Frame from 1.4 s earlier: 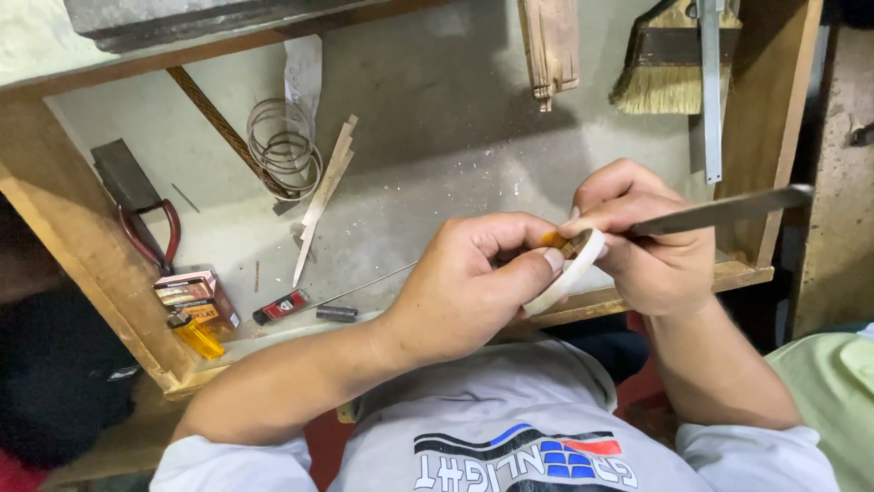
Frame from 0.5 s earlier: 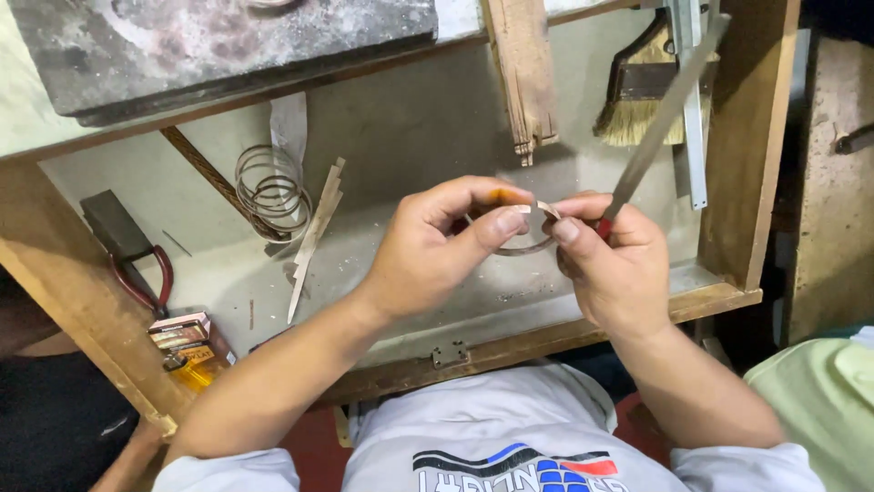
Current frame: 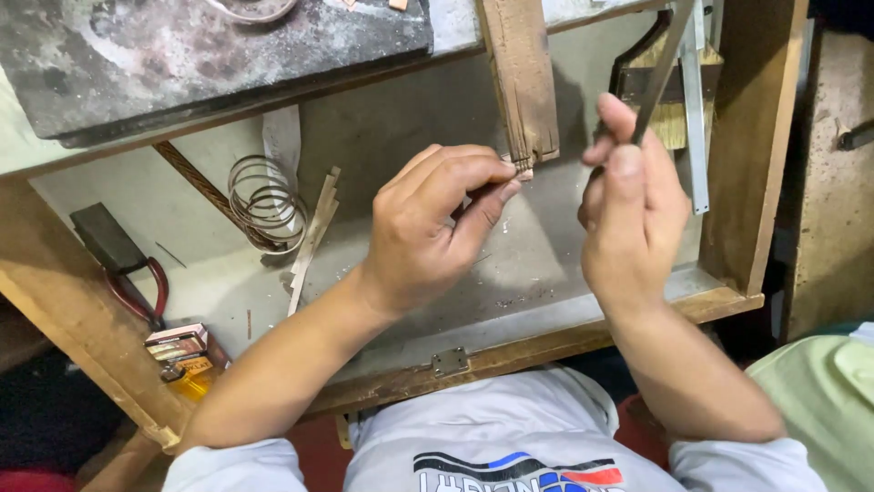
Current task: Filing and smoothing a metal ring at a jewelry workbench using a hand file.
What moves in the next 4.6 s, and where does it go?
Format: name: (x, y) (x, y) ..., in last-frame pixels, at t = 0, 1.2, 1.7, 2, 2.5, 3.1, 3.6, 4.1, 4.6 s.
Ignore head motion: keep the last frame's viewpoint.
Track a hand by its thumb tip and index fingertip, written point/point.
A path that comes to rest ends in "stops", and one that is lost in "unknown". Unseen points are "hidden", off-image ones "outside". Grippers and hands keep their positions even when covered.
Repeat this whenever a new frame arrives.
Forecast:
open silver bangle ring: (508, 184) (503, 176) (507, 177) (509, 176) (508, 175) (512, 182) (540, 286) (551, 355) (554, 385)
metal hand file with red handle: (658, 75) (543, 180) (544, 142) (542, 142) (541, 164) (556, 215) (728, 203) (588, 299) (576, 355)
left hand: (517, 184)/(508, 176) (514, 185)/(502, 182) (515, 184)/(504, 182) (515, 186)/(504, 183) (517, 186)/(502, 184) (516, 190)/(502, 185) (519, 279)/(518, 279) (531, 373)/(535, 340) (538, 405)/(556, 394)
right hand: (626, 154)/(608, 106) (533, 270)/(552, 220) (538, 243)/(556, 190) (539, 244)/(556, 192) (539, 254)/(554, 203) (547, 293)/(568, 244) (641, 290)/(620, 276) (574, 358)/(578, 339) (582, 385)/(581, 370)

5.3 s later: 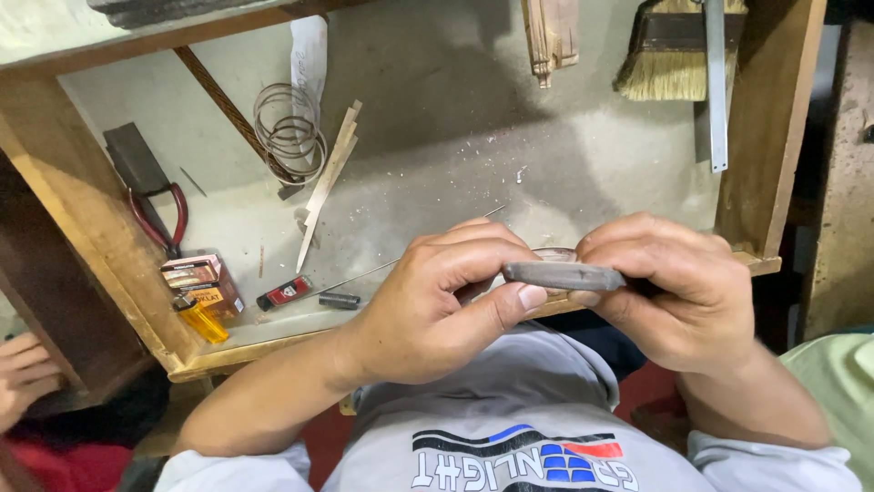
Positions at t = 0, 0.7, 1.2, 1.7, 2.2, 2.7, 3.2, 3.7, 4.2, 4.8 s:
open silver bangle ring: (553, 261) (549, 258) (548, 254) (533, 255) (536, 234) (548, 261) (551, 268) (555, 270) (565, 257) (572, 258)
metal hand file with red handle: (568, 276) (560, 291) (552, 278) (525, 227) (591, 86) (642, 170) (649, 186) (682, 207) (654, 157) (637, 184)
left hand: (541, 294)/(550, 280) (532, 294)/(539, 297) (529, 285)/(540, 274) (515, 257)/(525, 250) (505, 209)/(524, 229) (515, 243)/(530, 265) (519, 248)/(530, 283) (521, 251)/(535, 287) (535, 243)/(560, 254) (559, 246)/(574, 250)
right hand: (588, 287)/(581, 278) (584, 295)/(574, 281) (577, 274)/(570, 264) (554, 252)/(551, 241) (579, 187)/(550, 162) (558, 235)/(551, 217) (561, 239)/(561, 218) (570, 240)/(569, 219) (573, 224)/(560, 210) (574, 218)/(561, 214)

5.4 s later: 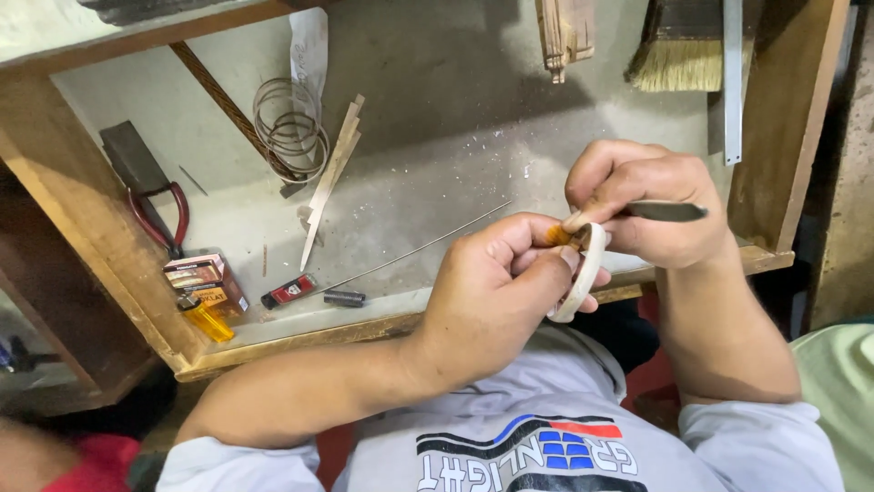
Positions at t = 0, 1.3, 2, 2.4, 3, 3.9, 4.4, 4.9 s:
open silver bangle ring: (579, 271) (585, 277) (587, 295) (588, 291) (594, 264) (600, 269) (599, 248) (596, 202)
metal hand file with red handle: (664, 210) (739, 258) (766, 302) (761, 292) (775, 250) (761, 251) (761, 224) (769, 85)
left hand: (573, 251)/(590, 249) (534, 282)/(541, 251) (546, 290)/(549, 261) (543, 298)/(548, 261) (548, 278)/(556, 244) (556, 262)/(563, 225) (558, 250)/(563, 214) (549, 204)/(563, 178)
right hand: (591, 229)/(577, 220) (593, 265)/(595, 238) (585, 277)/(595, 250) (596, 278)/(594, 250) (608, 260)/(597, 235) (599, 251)/(601, 226) (595, 240)/(599, 216) (641, 192)/(622, 163)

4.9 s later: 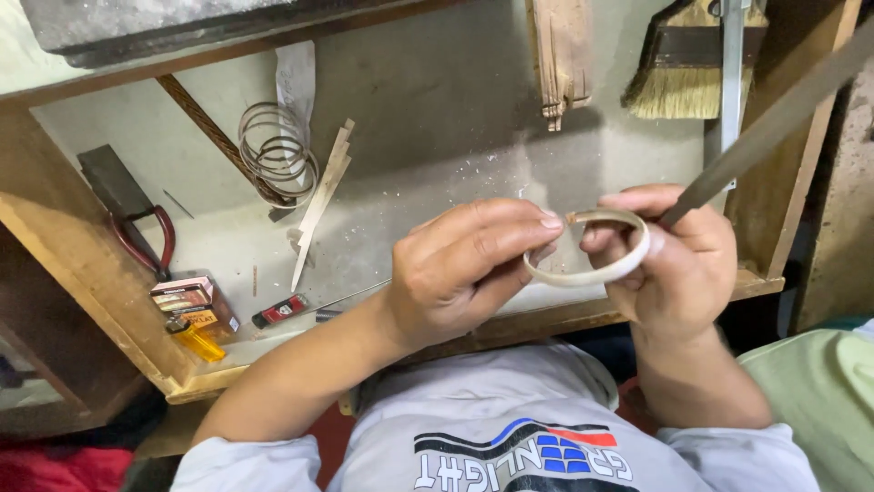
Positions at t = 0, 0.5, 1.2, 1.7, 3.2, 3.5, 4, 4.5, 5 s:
open silver bangle ring: (587, 247) (561, 187) (537, 134) (539, 128) (539, 123) stops
metal hand file with red handle: (765, 134) (695, 70) (574, 118) (563, 149) (573, 88) (573, 90) (568, 121) (573, 90) (573, 81)
left hand: (539, 255)/(553, 232) (517, 172)/(537, 151) (536, 124)/(529, 121) (540, 128)/(532, 121) stops
right hand: (633, 233)/(614, 200) (596, 160)/(608, 156) (565, 216)/(574, 172) (550, 240)/(570, 189) (562, 193)/(585, 137) (565, 193)/(587, 135) (564, 221)/(579, 169) (565, 192)/(587, 134) (567, 186)/(586, 123)

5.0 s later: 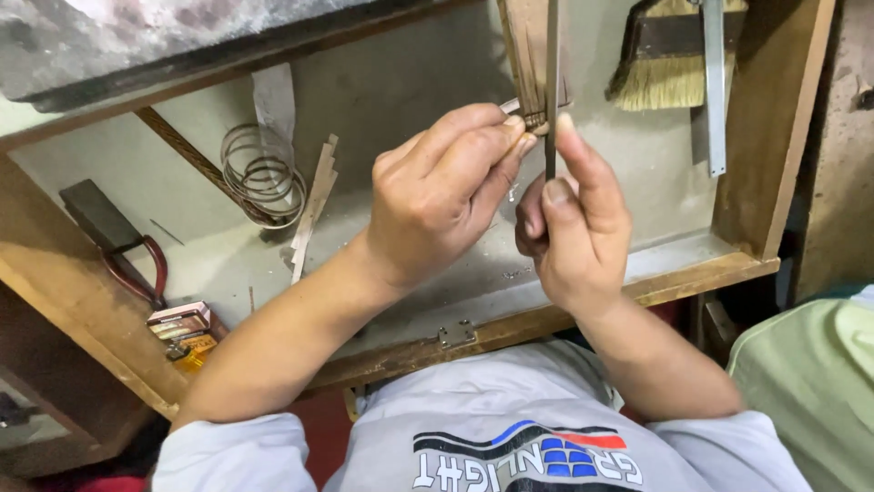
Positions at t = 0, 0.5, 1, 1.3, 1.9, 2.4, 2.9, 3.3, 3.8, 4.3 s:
open silver bangle ring: (520, 130) (521, 129) (520, 129) (520, 128) (522, 131) (523, 130) (521, 130) (522, 133) (555, 195) (565, 259)
metal hand file with red handle: (552, 85) (552, 94) (552, 99) (552, 124) (551, 91) (552, 105) (552, 108) (551, 125) (713, 196) (766, 169)
left hand: (524, 140)/(516, 137) (525, 140)/(517, 137) (525, 141)/(517, 135) (526, 139)/(515, 137) (520, 137)/(512, 138) (522, 142)/(514, 139) (522, 139)/(513, 136) (521, 139)/(513, 140) (508, 177)/(509, 176) (543, 260)/(552, 259)
right hand: (554, 190)/(568, 126) (555, 205)/(569, 149) (556, 208)/(569, 148) (557, 225)/(567, 168) (553, 186)/(568, 124) (555, 211)/(565, 156) (555, 216)/(566, 159) (556, 228)/(564, 175) (653, 279)/(680, 225) (649, 272)/(634, 244)

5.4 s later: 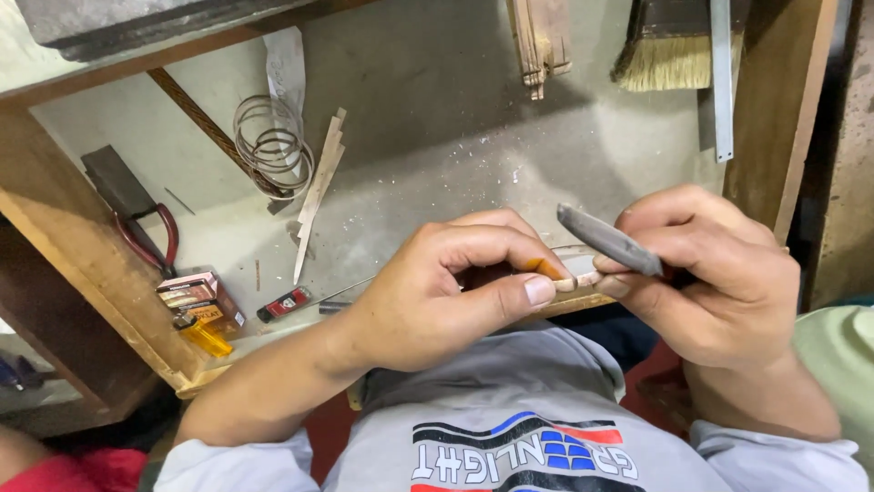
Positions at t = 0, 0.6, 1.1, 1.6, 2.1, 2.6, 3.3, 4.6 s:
open silver bangle ring: (575, 269) (573, 267) (570, 267) (569, 260) (569, 259) (564, 278) (538, 251) (553, 296)
metal hand file with red handle: (613, 242) (608, 274) (606, 276) (573, 281) (536, 298) (525, 262) (625, 113) (637, 196)
left hand: (549, 286)/(565, 280) (550, 296)/(567, 289) (548, 298)/(561, 295) (549, 297)/(566, 290) (546, 303)/(560, 291) (541, 283)/(557, 271) (526, 237)/(545, 250) (526, 273)/(546, 290)
right hand: (606, 269)/(609, 254) (610, 273)/(612, 272) (606, 276)/(609, 273) (605, 274)/(602, 274) (606, 276)/(597, 274) (612, 255)/(595, 260) (573, 219)/(560, 189) (584, 253)/(562, 241)

